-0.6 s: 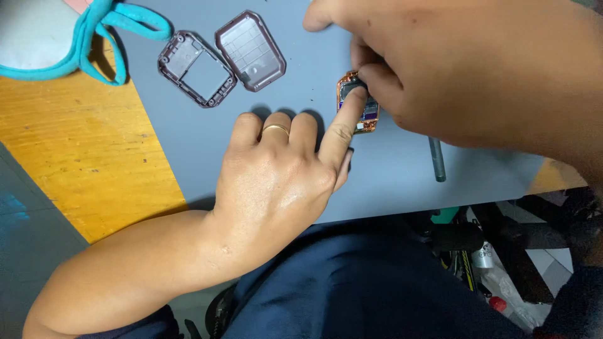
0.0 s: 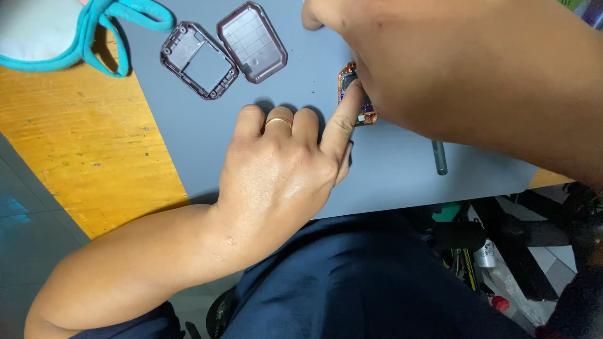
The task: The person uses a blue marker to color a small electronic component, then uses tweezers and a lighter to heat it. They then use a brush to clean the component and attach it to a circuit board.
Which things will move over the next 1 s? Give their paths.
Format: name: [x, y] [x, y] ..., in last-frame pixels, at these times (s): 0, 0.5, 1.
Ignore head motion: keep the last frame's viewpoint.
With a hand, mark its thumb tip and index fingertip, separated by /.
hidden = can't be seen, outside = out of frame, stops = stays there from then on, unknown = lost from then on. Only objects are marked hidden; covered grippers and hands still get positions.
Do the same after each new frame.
left hand: [334, 131]/[357, 82] [340, 128]/[361, 83] [349, 133]/[366, 83]
right hand: [364, 37]/[374, 44] [376, 42]/[385, 45] [440, 85]/[451, 64]

